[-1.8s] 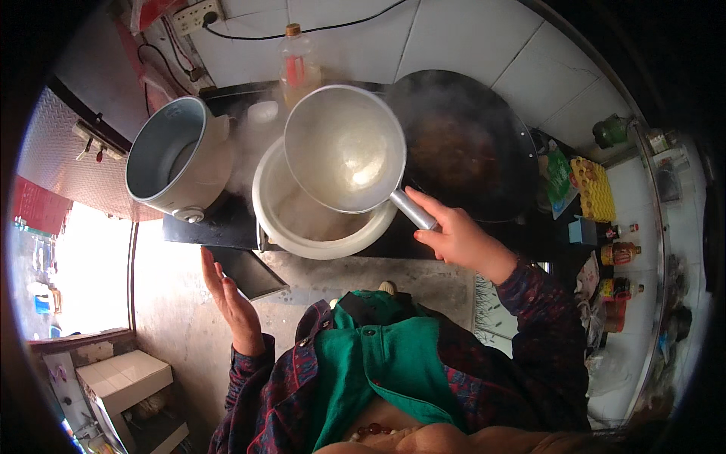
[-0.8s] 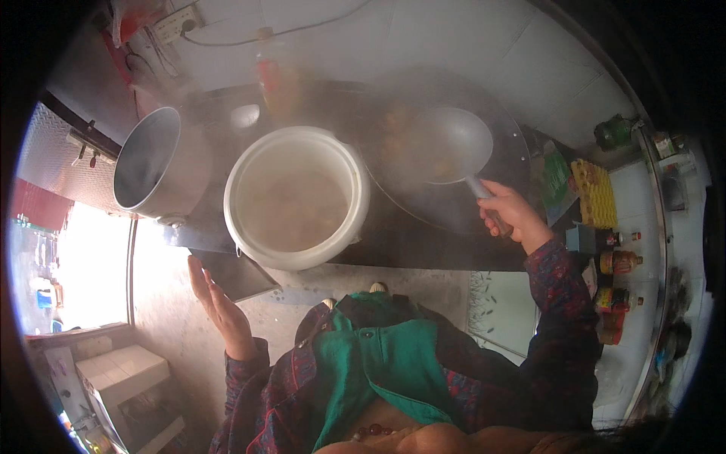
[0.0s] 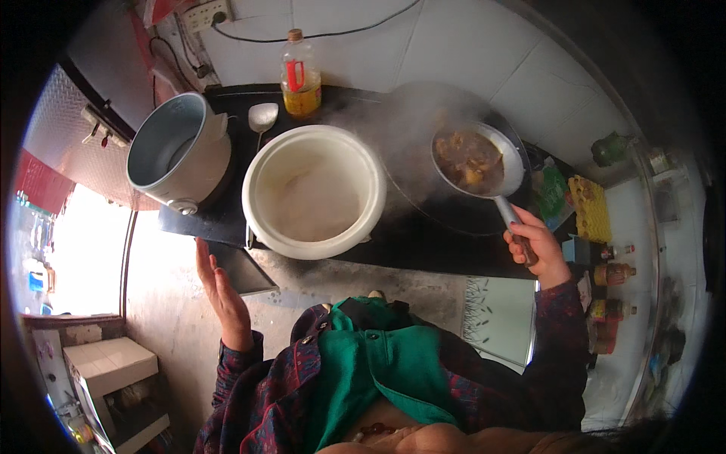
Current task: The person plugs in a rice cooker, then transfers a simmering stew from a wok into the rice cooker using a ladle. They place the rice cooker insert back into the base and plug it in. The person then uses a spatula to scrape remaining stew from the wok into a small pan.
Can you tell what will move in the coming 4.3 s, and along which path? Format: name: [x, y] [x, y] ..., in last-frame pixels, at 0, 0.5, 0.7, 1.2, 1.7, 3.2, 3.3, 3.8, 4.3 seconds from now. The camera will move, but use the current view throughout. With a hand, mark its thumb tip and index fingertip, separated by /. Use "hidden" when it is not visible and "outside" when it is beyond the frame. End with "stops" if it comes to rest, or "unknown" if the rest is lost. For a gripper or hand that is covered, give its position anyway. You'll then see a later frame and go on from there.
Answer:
large metal ladle: [479, 160] [387, 152] [339, 172] [311, 175] [379, 128] [472, 144] [465, 139] [345, 158] [310, 159]
left hand: [213, 269]/[197, 242] [240, 255]/[215, 226] [262, 231]/[232, 202] [281, 211]/[253, 186] [273, 215]/[245, 190] [277, 214]/[247, 188] [277, 214]/[248, 188] [266, 225]/[239, 193] [263, 230]/[237, 198]
right hand: [514, 223]/[505, 204] [468, 238]/[452, 203] [419, 240]/[405, 209] [400, 230]/[382, 192] [439, 229]/[437, 182] [509, 210]/[502, 190] [508, 211]/[501, 188] [409, 236]/[403, 199] [400, 242]/[383, 203]

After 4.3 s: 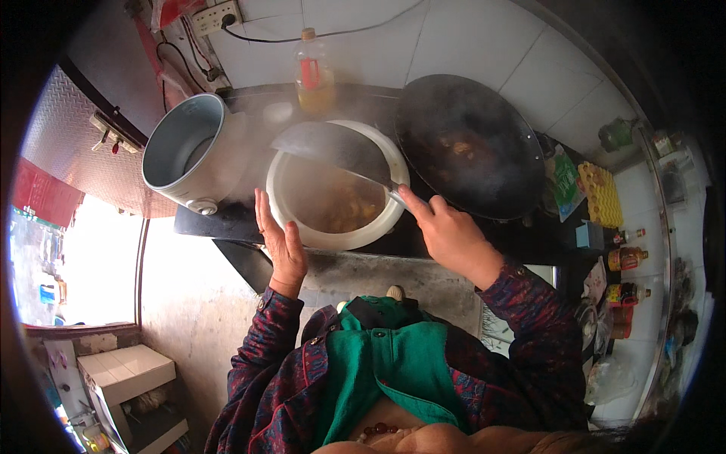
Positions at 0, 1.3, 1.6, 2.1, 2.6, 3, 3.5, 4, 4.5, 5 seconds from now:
large metal ladle: [336, 152] [464, 140] [478, 126] [379, 144] [344, 157] [452, 106] [512, 129] [468, 140] [448, 124] [353, 143]
left hand: [292, 223]/[262, 193] [305, 212]/[272, 187] [303, 214]/[271, 187] [293, 222]/[263, 194] [285, 228]/[259, 198] [291, 223]/[262, 199] [311, 219]/[277, 196] unknown
right hand: [427, 229]/[410, 191] [500, 190]/[491, 178] [521, 192]/[511, 172] [446, 225]/[438, 187] [429, 231]/[408, 196] [491, 210]/[490, 169] [526, 189]/[532, 161] [500, 193]/[490, 178] [503, 201]/[493, 170] [433, 227]/[427, 179]

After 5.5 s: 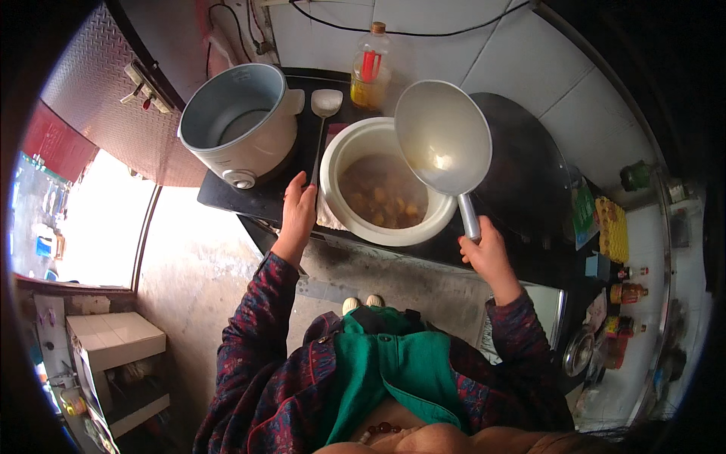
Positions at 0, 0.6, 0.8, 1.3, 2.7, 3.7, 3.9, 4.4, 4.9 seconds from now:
large metal ladle: [444, 137] [414, 152] [485, 127] [505, 170] stops
white ceramic cooker insert pot: [386, 184] [386, 184] [386, 184] [386, 184] [310, 138] [225, 92] [233, 103] [239, 113] [239, 113]
left hand: [311, 187]/[303, 173] [316, 174]/[321, 167] [317, 175]/[321, 167] [313, 169]/[316, 166] [197, 134]/[208, 133] [180, 95]/[186, 96] [188, 108]/[191, 108] [194, 119]/[194, 118] [193, 118]/[196, 118]
right hand: [462, 240]/[472, 233] [458, 245]/[468, 229] [506, 235]/[522, 215] [533, 230]/[541, 209] [439, 131]/[417, 105] [288, 80]/[288, 68] [293, 98]/[295, 87] [295, 110]/[295, 99] [309, 122]/[319, 108]

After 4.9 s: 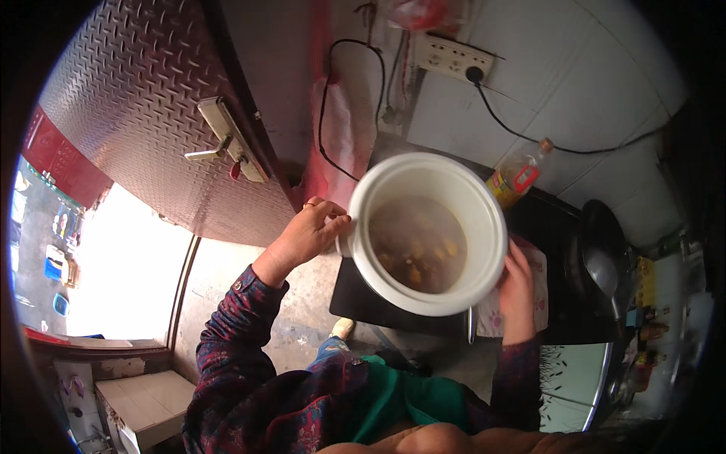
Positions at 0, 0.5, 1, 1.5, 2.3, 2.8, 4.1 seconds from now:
black power cord with plug: [331, 68] [331, 68] [337, 69] [358, 74] [369, 109] [377, 110] [360, 90]
left hand: [346, 221]/[339, 216] [344, 186]/[347, 180] [397, 158]/[394, 155] [372, 174]/[368, 170] [438, 92]/[428, 85] [446, 83]/[436, 78] [469, 72]/[484, 54]
right hand: [510, 258]/[508, 237] [514, 336]/[516, 321] [503, 363]/[514, 350] [502, 373]/[506, 361] [503, 367]/[507, 354] [502, 368]/[508, 357] [500, 375]/[504, 365]

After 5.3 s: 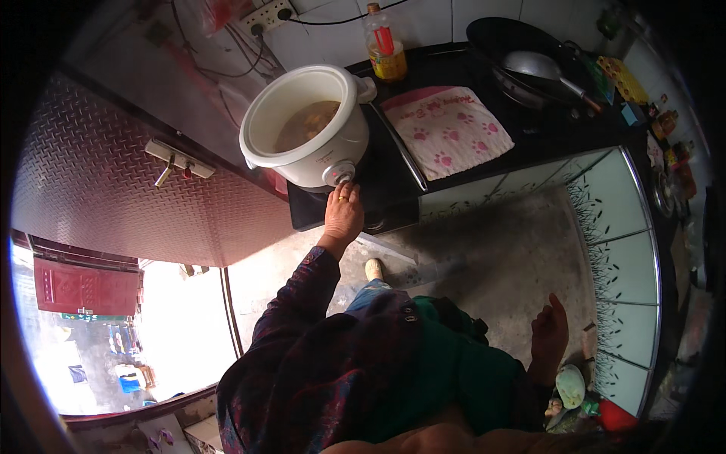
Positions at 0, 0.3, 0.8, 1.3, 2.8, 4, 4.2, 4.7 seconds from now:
large metal ladle: [532, 66] [532, 66] [532, 66] [532, 66] [532, 66] [522, 40] [522, 42] [534, 44]
white electric cooker base: [329, 159] [329, 159] [335, 157] [339, 131] stops
long metal spatula: [397, 142] [397, 142] [397, 142] [397, 142] [585, 48] [585, 83] stops
left hand: [358, 204]/[356, 185] [336, 201]/[331, 185] [271, 180]/[277, 169] [265, 196]/[270, 189] [584, 123]/[581, 127] [567, 84]/[564, 80] [573, 93]/[567, 87] [584, 99]/[578, 92]
right hand: [556, 310]/[551, 295] [540, 280]/[534, 265] [361, 154]/[365, 122] [382, 171]/[377, 144] [628, 113]/[618, 77] [614, 25]/[609, 17] unknown

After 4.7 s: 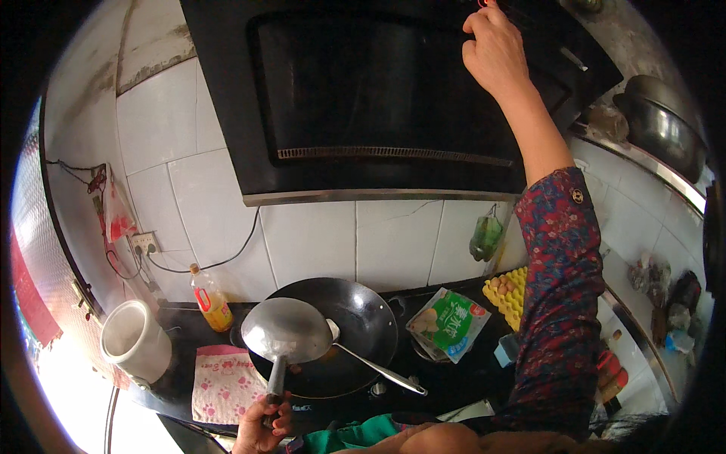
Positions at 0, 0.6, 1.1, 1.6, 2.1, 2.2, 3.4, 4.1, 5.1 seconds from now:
large metal ladle: [286, 330] [286, 329] [257, 310] [268, 300] [253, 302] [252, 303] [248, 304] [267, 336] [301, 347]
long metal spatula: [372, 364] [372, 364] [372, 364] [359, 342] [336, 351] [337, 348] [305, 367] [355, 350] [358, 314]
left hand: [270, 407]/[285, 395] [274, 410]/[287, 397] [270, 398]/[279, 393] [253, 387]/[253, 372] [221, 380]/[227, 364] [220, 380]/[225, 363] [215, 380]/[221, 366] [228, 396]/[227, 378] [270, 388]/[268, 378]
right hand: [479, 40]/[475, 30] [475, 39]/[474, 25] [398, 320]/[386, 299] [414, 361]/[390, 343] [373, 363]/[358, 350] [373, 361]/[360, 348] [337, 388]/[325, 371] [405, 365]/[385, 350] [432, 331]/[405, 321]

